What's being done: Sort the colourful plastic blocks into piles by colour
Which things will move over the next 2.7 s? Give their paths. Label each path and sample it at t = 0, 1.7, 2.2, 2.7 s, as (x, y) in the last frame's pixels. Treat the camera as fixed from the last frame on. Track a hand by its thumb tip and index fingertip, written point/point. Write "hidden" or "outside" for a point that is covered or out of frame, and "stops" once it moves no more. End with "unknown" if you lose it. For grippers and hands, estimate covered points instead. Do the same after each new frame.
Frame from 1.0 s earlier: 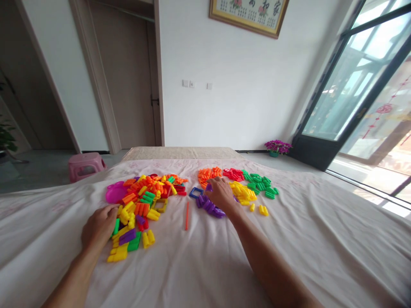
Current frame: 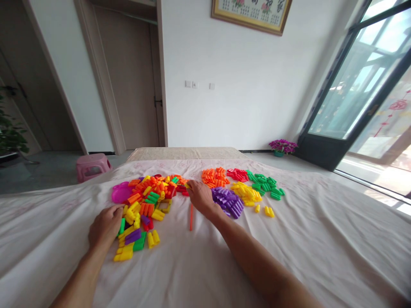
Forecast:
orange block: hidden (167, 195) (211, 174) hidden
right hand: (189, 188)/(188, 186) (174, 197)/(163, 195) (211, 177)/(210, 170) (183, 195)/(176, 188)

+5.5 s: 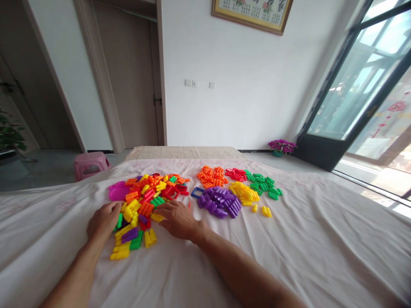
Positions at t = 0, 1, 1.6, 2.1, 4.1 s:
yellow block: (157, 217) (162, 221) (231, 177) hidden hidden
right hand: (161, 224)/(154, 216) (162, 230)/(159, 219) (231, 179)/(229, 173) (187, 197)/(180, 191) unknown

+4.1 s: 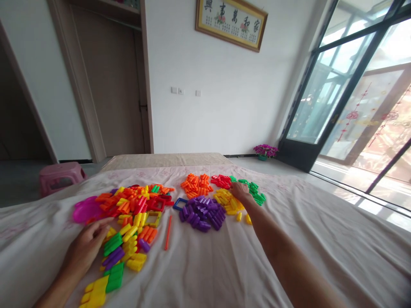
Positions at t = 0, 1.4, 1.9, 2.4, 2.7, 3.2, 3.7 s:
yellow block: hidden (141, 218) (217, 195) hidden hidden hidden hidden

